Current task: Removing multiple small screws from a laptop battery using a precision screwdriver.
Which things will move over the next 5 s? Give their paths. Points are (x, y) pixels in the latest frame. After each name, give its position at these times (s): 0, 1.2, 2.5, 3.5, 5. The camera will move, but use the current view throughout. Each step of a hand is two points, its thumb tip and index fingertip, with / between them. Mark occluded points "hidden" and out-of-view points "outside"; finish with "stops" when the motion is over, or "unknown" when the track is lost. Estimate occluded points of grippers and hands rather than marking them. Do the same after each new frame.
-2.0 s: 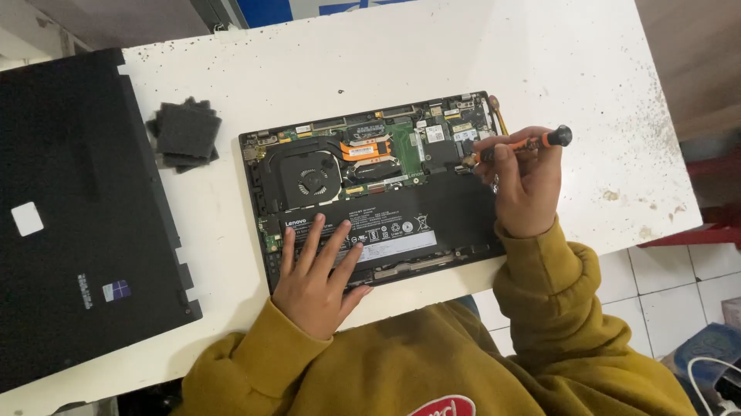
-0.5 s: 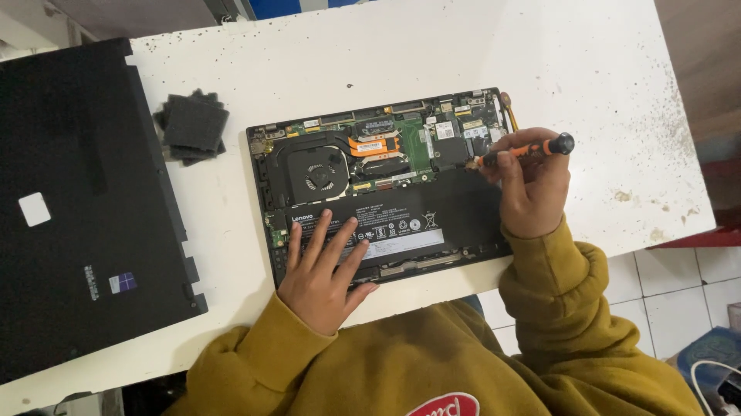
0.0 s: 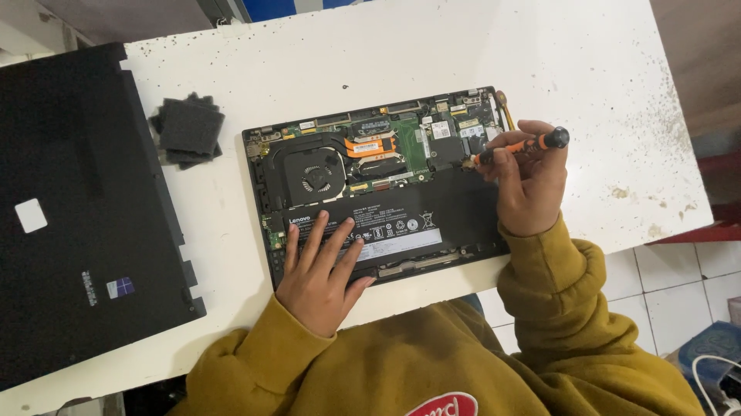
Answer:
orange and black precision screwdriver: (516, 148) (494, 150) (490, 150) (485, 147) (487, 143)
left hand: (374, 278)/(363, 245) (380, 289)/(364, 243) (396, 275)/(383, 227) (488, 153)/(478, 151) (486, 162)/(489, 133)
right hand: (501, 149)/(520, 126) (484, 155)/(503, 129) (497, 132)/(484, 126) (494, 128)/(479, 128) (495, 137)/(477, 104)

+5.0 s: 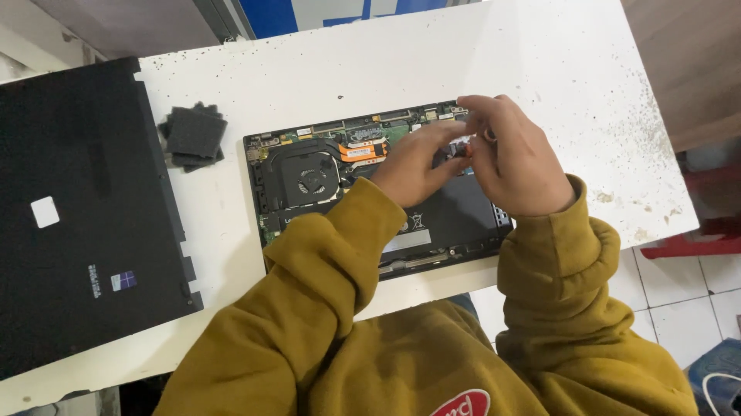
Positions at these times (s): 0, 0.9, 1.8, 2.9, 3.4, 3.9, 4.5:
orange and black precision screwdriver: (472, 144) (491, 137) (443, 140) (447, 158) (442, 158) (438, 150) (439, 161)
left hand: (472, 162)/(474, 135) (441, 129)/(454, 113) (398, 166)/(409, 165) (401, 181)/(412, 188) (402, 182)/(425, 190) (394, 171)/(422, 194) (399, 179)/(419, 205)
right hand: (479, 138)/(460, 107) (505, 112)/(524, 86) (469, 117)/(479, 93) (475, 131)/(481, 105) (471, 125)/(473, 99) (459, 119)/(454, 92) (465, 132)/(462, 105)

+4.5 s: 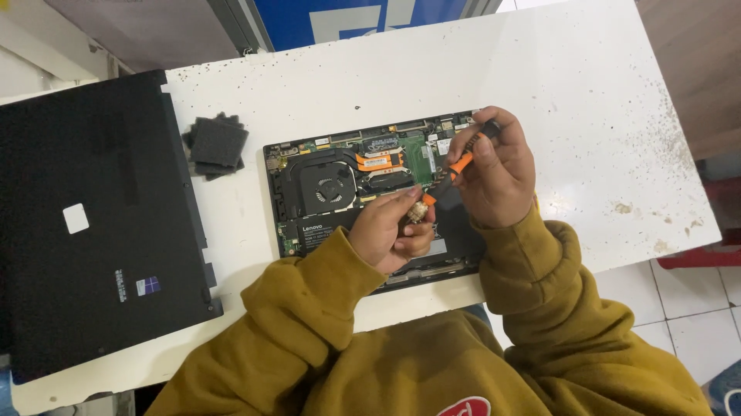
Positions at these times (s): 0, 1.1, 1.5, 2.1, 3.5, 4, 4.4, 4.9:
orange and black precision screwdriver: (456, 170) (460, 169) (462, 167) (466, 161) (469, 166) (469, 162) (470, 158) (488, 148)
left hand: (415, 187)/(434, 214) (423, 196)/(436, 221) (422, 197)/(431, 217) (416, 190)/(431, 209) (412, 188)/(404, 218) (406, 189)/(421, 212) (409, 192)/(419, 213) (384, 194)/(391, 210)
right hand: (483, 142)/(480, 115) (485, 142)/(483, 115) (493, 140)/(493, 113) (499, 135)/(503, 110) (502, 143)/(507, 120) (499, 139)/(506, 115) (501, 133)/(508, 110) (526, 118)/(531, 98)

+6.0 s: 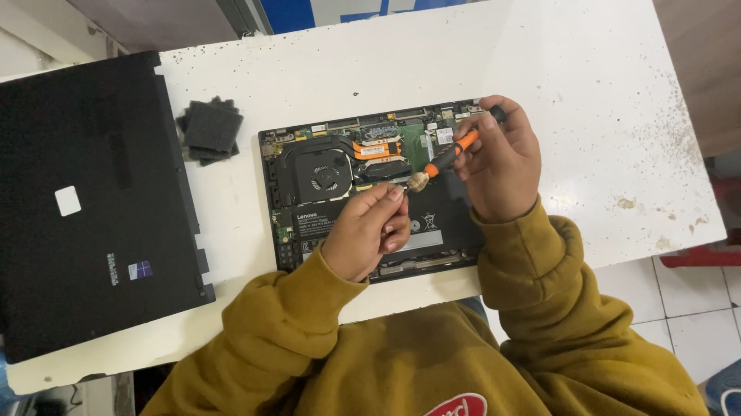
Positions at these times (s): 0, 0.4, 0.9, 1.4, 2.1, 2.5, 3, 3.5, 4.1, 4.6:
left hand: (397, 190)/(406, 211) (396, 189)/(404, 211) (399, 192)/(406, 211) (398, 194)/(406, 213) (394, 196)/(403, 212) (391, 196)/(400, 213) (245, 164)/(249, 176) (240, 179)/(236, 167) (236, 178)/(239, 168) (229, 177)/(230, 167)
right hand: (489, 118)/(486, 100) (491, 123)/(493, 100) (490, 122)/(490, 101) (493, 121)/(495, 100) stops

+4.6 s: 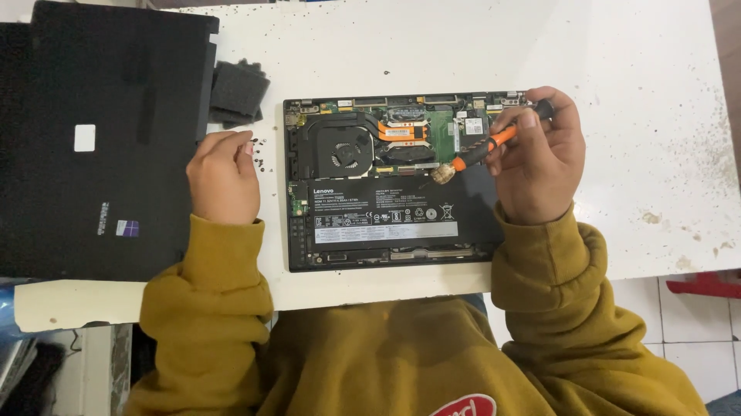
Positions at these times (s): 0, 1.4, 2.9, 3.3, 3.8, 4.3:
left hand: (245, 145)/(247, 135) (266, 188)/(265, 178) (277, 199)/(278, 188) (282, 200)/(282, 194) (265, 163)/(273, 143) (285, 154)/(290, 134)

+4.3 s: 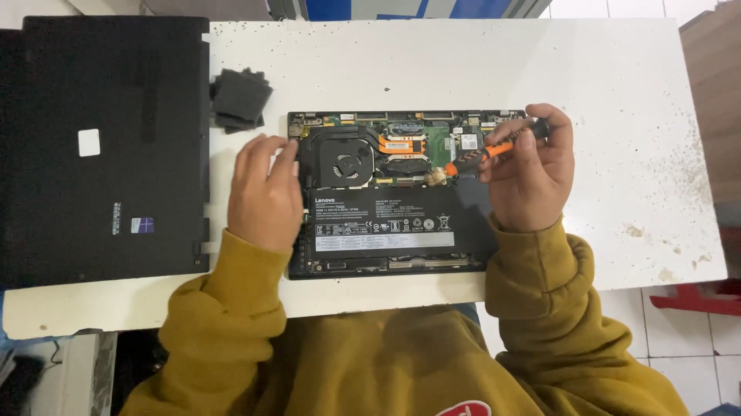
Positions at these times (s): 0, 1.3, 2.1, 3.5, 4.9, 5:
orange and black precision screwdriver: (490, 151) (477, 162) (511, 165) (516, 160) stops
left hand: (288, 163)/(294, 144) (299, 160)/(301, 164) (251, 177)/(251, 167) (483, 174)/(500, 139) (488, 168)/(505, 150) (482, 180)/(494, 159)
right hand: (528, 134)/(536, 108) (519, 154)/(523, 127) (528, 156)/(548, 134) (530, 153)/(526, 129) (529, 147)/(551, 113) (529, 152)/(539, 121)

